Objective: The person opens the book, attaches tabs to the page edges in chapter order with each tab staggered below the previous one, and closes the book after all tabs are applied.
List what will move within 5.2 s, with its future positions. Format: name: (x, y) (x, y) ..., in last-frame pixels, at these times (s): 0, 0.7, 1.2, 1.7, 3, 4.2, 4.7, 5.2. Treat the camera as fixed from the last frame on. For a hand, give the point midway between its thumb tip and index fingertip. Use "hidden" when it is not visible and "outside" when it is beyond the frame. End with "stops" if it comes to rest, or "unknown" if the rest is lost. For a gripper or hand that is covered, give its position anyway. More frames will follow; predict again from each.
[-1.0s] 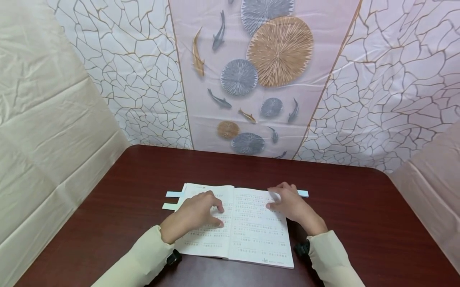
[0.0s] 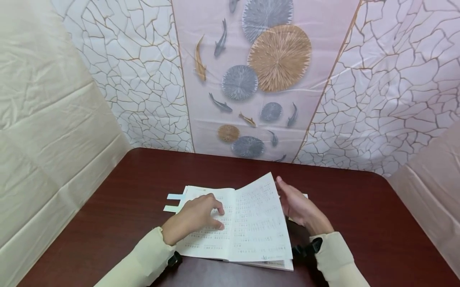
left hand: (228, 222) (231, 219) (227, 190) (213, 196) (190, 210) (226, 226) stops
right hand: (274, 180) (246, 213) (239, 222) (239, 224) (234, 229) (239, 221) (266, 200) (267, 202)

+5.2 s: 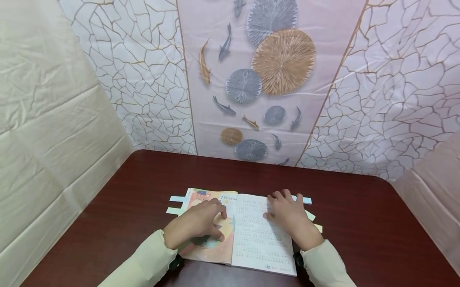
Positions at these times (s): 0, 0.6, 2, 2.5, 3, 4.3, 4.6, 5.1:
left hand: (228, 230) (229, 230) (226, 193) (200, 202) (194, 210) (231, 224) stops
right hand: (270, 206) (281, 190) (240, 219) (238, 237) (236, 234) (237, 231) (237, 230) (262, 202)

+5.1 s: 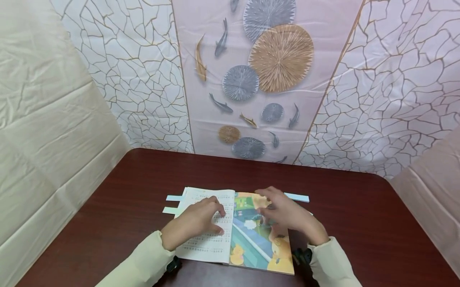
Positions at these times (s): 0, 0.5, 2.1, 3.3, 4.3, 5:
left hand: (228, 225) (228, 225) (228, 224) (209, 203) (191, 218) (222, 218)
right hand: (260, 201) (270, 202) (264, 206) (233, 228) stops

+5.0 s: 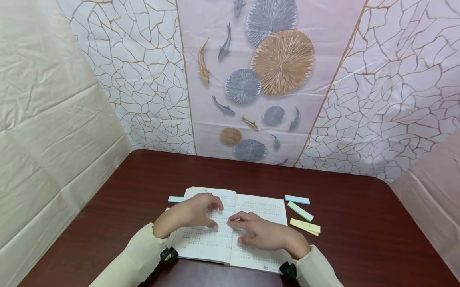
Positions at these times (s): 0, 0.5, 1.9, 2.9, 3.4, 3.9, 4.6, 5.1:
left hand: (224, 218) (229, 224) (229, 225) (228, 225) (228, 222) (213, 184) (195, 214) (196, 204)
right hand: (236, 229) (237, 230) (273, 205) (274, 197) unknown

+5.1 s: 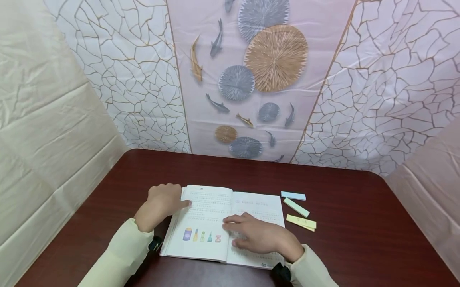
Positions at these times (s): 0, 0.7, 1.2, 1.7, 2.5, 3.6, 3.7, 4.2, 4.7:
yellow sticky tab with writing: (301, 221) (301, 221) (301, 221) (301, 221) (300, 222) (250, 230) stops
blank yellow sticky tab pad: (303, 226) (303, 226) (303, 226) (301, 225) (300, 225) (250, 230) stops
left hand: (191, 204) (226, 220) (227, 225) (227, 224) (227, 224) (226, 224) (227, 224) (231, 231) (234, 233)
right hand: (232, 234) (233, 234) (234, 233) (247, 219) (296, 219) (250, 228) (247, 230) (245, 230) (249, 226)

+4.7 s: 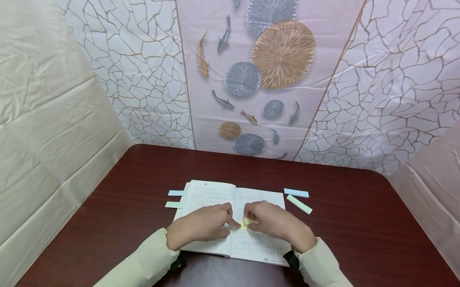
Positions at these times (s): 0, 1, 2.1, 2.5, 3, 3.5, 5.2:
yellow sticky tab with writing: (254, 222) (294, 226) (296, 234) stops
right hand: (253, 222) (289, 222) (291, 230) (292, 230) (291, 230) (291, 230) (286, 217)

